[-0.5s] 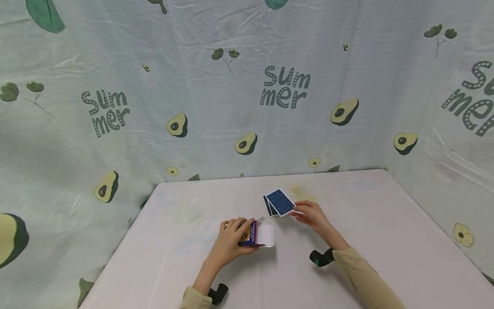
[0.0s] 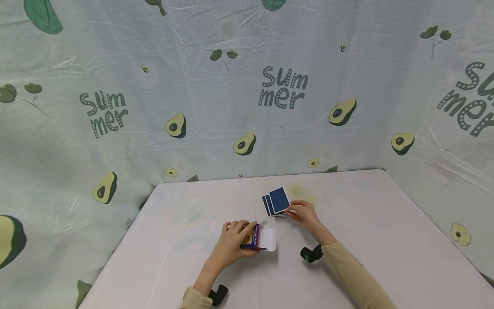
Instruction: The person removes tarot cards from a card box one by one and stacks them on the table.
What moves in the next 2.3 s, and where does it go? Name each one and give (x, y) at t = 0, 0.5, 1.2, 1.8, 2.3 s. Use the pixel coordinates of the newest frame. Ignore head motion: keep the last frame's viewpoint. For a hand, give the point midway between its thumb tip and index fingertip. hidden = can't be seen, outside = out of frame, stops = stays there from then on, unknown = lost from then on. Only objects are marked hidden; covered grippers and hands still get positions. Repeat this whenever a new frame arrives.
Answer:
purple tarot card box: (252, 237) (259, 244) (264, 248) (266, 246) (266, 239)
left hand: (255, 237) (261, 244) (266, 249) (268, 247) (267, 241)

